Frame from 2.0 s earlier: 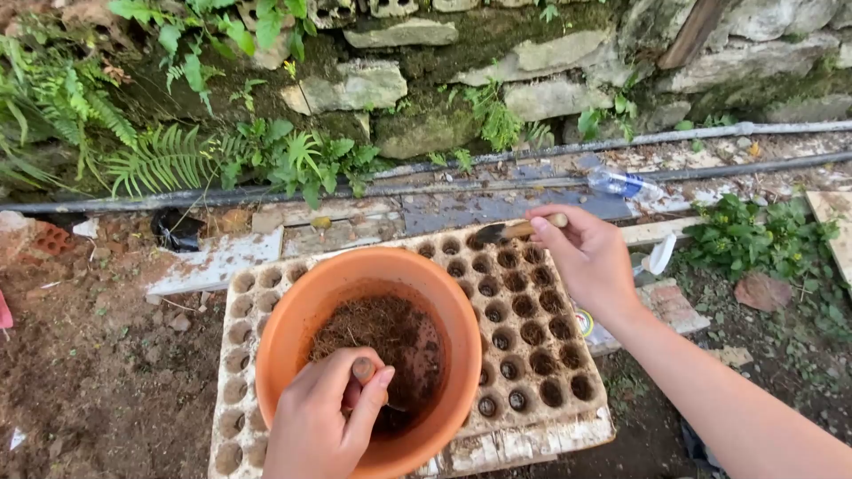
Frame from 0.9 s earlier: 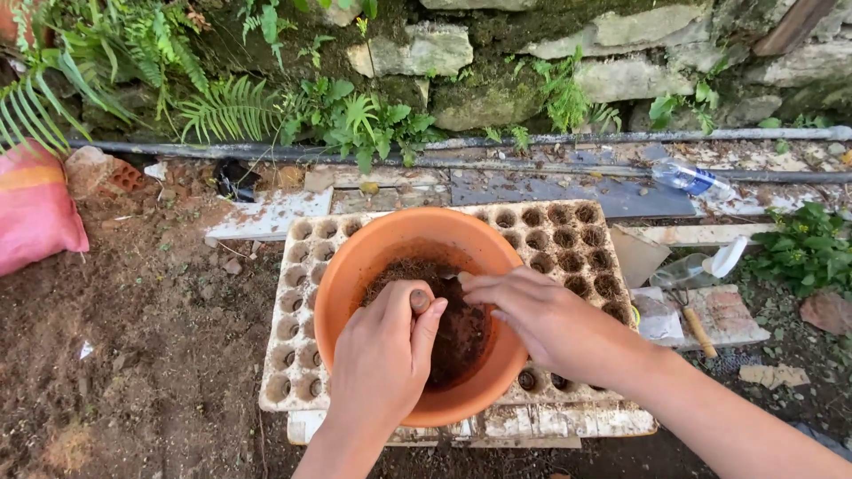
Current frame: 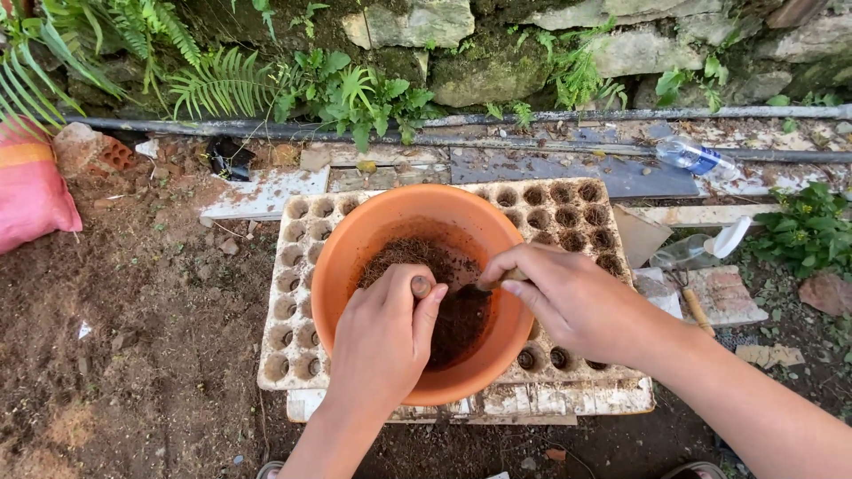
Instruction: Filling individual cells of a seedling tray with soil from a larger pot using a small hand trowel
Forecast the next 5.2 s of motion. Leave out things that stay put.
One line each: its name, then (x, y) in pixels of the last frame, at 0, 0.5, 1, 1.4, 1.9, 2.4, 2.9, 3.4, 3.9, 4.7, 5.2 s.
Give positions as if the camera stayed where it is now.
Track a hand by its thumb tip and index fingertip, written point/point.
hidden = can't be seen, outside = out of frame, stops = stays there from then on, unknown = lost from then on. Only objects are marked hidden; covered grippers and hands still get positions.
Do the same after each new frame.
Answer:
small trowel with pale wooden handle: (493, 282) (487, 281) (498, 278) (493, 288) (502, 274) (497, 264) (505, 288) (529, 244) (645, 171) (600, 177) (573, 217)
small trowel with orange handle: (422, 291) (431, 302) (427, 302) (424, 309) (429, 297) (431, 300) (433, 299) (389, 283) (382, 283) (413, 304) (419, 307)
left hand: (438, 291)/(425, 292) (447, 301)/(435, 306) (444, 302)/(429, 307) (437, 306)/(423, 313) (445, 295)/(437, 292) (443, 294)/(428, 301) (444, 295)/(430, 306) (349, 282)/(361, 272) (347, 283)/(359, 274) (402, 294)/(402, 290) (409, 301)/(408, 293)
right hand: (509, 291)/(489, 280) (507, 278)/(488, 274) (517, 278)/(495, 271) (514, 280)/(491, 276) (521, 269)/(502, 260) (520, 282)/(492, 265) (525, 274)/(502, 274) (583, 213)/(562, 198) (716, 143)/(700, 122) (624, 179)/(614, 151) (584, 230)/(561, 216)

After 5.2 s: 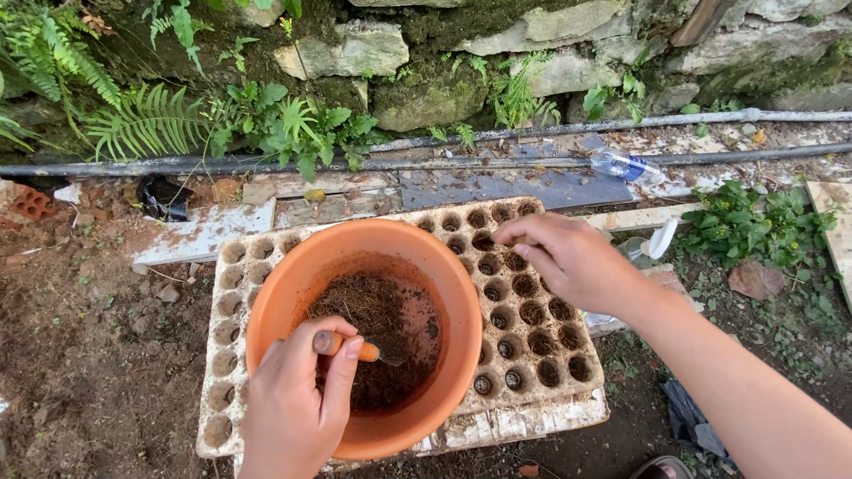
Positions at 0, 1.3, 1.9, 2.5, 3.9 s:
small trowel with pale wooden handle: (509, 241) (508, 230) (492, 243) (436, 323) (437, 316)
left hand: (350, 346)/(351, 336) (365, 347)/(364, 346) (358, 337)/(357, 347) (348, 345)/(346, 350) (385, 346)/(369, 345)
right hand: (520, 253)/(498, 241) (516, 230)/(511, 214) (539, 214)/(528, 197) (452, 311)/(440, 299) (452, 309)/(446, 303)

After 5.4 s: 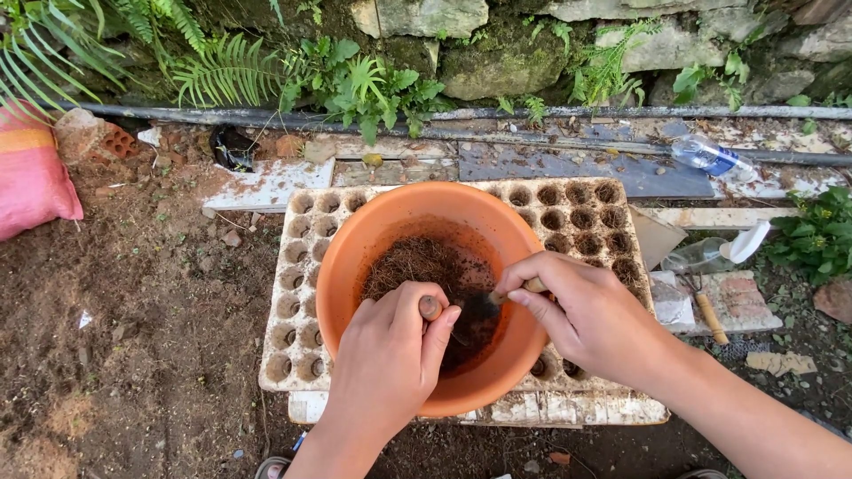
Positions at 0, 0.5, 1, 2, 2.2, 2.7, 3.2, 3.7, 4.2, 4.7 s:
small trowel with pale wooden handle: (502, 295) (498, 303) (498, 303) (504, 289) (508, 286) (514, 284) (538, 279) (610, 210) (614, 208) (623, 195)
small trowel with orange handle: (434, 314) (435, 316) (434, 316) (438, 313) (438, 313) (438, 315) (430, 311) (379, 284) (416, 316) (421, 318)
left hand: (451, 314)/(436, 308) (453, 316)/(436, 310) (452, 316)/(433, 314) (455, 311)/(438, 308) (455, 312)/(438, 307) (452, 312)/(437, 309) (414, 294)/(422, 299) (328, 258)/(351, 264) (408, 299)/(409, 301) (411, 303)/(410, 305)
right hand: (520, 297)/(508, 289) (514, 302)/(503, 295) (514, 302)/(501, 297) (522, 293)/(515, 281) (528, 293)/(516, 282) (537, 298)/(516, 287) (563, 252)/(545, 243) (661, 172)/(647, 157) (639, 197)/(627, 188) (643, 183)/(632, 178)

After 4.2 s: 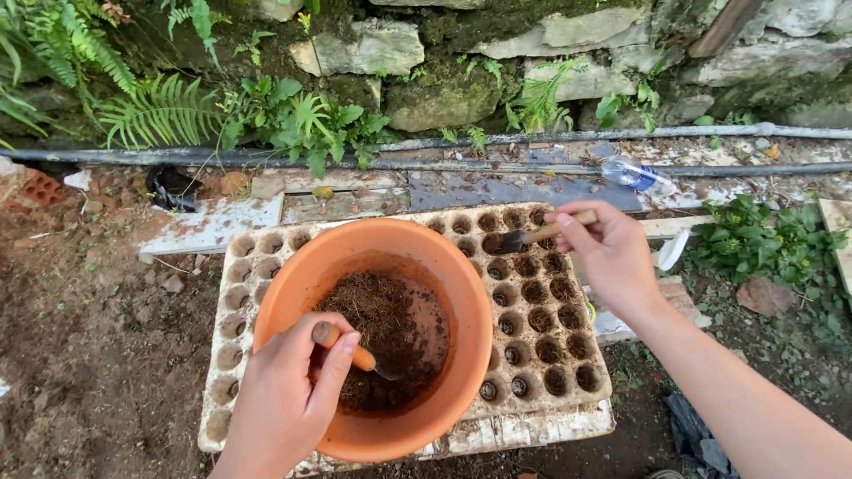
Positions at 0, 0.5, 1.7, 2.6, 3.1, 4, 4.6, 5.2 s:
small trowel with pale wooden handle: (541, 233) (545, 221) (528, 237) (434, 329) (436, 336) (439, 334) (444, 350) (484, 284)
small trowel with orange handle: (358, 355) (363, 356) (367, 357) (359, 354) (359, 355) (369, 361) (379, 368) (316, 333)
left hand: (348, 339)/(351, 339) (351, 342)/(352, 344) (361, 346)/(359, 347) (368, 346)/(360, 347) (368, 346)/(358, 344) (380, 354)/(373, 349) (384, 350)/(373, 363) (264, 329)/(284, 319)
right hand: (561, 222)/(550, 213) (561, 210)/(551, 205) (535, 222)/(526, 227) (443, 336)/(433, 325) (451, 337)/(438, 331) (454, 342)/(440, 338) (451, 341)/(439, 348) (520, 246)/(501, 239)

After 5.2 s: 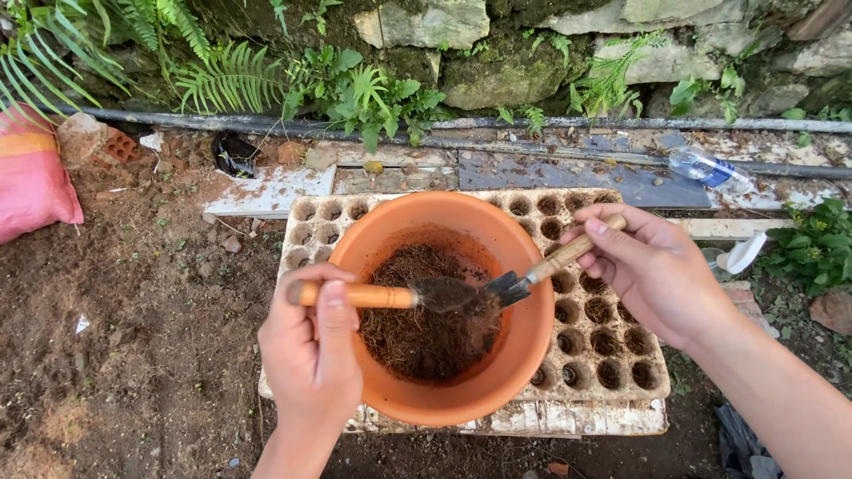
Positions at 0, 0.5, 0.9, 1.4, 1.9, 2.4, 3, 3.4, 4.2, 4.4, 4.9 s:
small trowel with pale wooden handle: (549, 266) (652, 185) (619, 210) (617, 210) (587, 229) (598, 230) (613, 212) (603, 222) (600, 220) (595, 222) (609, 219)
small trowel with orange handle: (386, 297) (417, 325) (428, 328) stops
left hand: (339, 287)/(356, 281) (416, 315)/(414, 311) (423, 320)/(422, 316) stops
right hand: (593, 231)/(572, 222) (720, 156)/(697, 149) (633, 205)/(626, 200) (629, 204)/(622, 201) (602, 228)/(588, 217) (616, 222)/(602, 202) (619, 207)/(614, 203) (614, 208)/(609, 207) (610, 214)/(602, 209) (610, 215)/(607, 214) (617, 207)/(614, 209)

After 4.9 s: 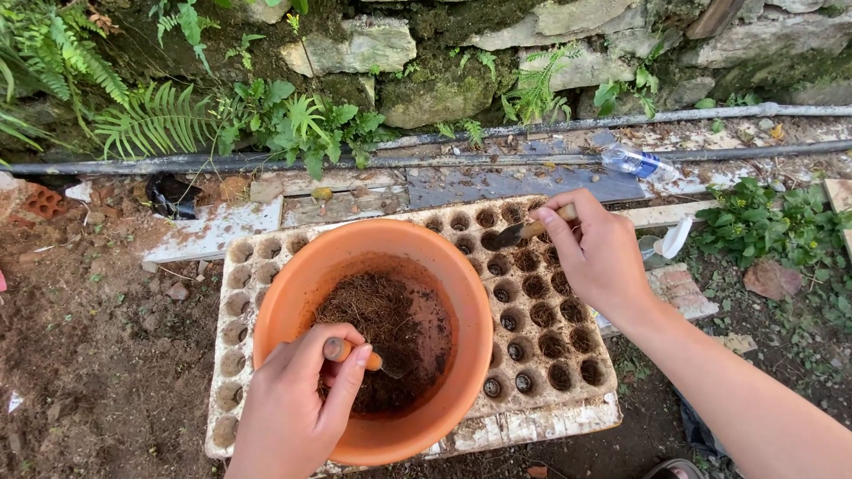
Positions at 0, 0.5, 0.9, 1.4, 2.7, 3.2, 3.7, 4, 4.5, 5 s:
small trowel with pale wooden handle: (534, 228) (545, 213) (440, 332) (429, 343) (438, 331) (437, 334) (435, 338) (434, 335) (438, 328) (441, 330)
small trowel with orange handle: (369, 359) (366, 363) (349, 359) (355, 361) (377, 361) (377, 368) stops
left hand: (361, 356)/(359, 350) (356, 355)/(357, 351) (338, 347)/(342, 343) (359, 351)/(352, 353) (382, 353)/(375, 349) (383, 357)/(377, 355) stops
right hand: (539, 216)/(538, 218) (553, 200)/(546, 198) (449, 314)/(439, 316) (437, 346)/(430, 334) (447, 330)/(441, 324) (447, 329)/(441, 321) (445, 335)/(437, 330) (445, 336)/(442, 334) (452, 326)/(442, 318) (457, 326)/(445, 326)

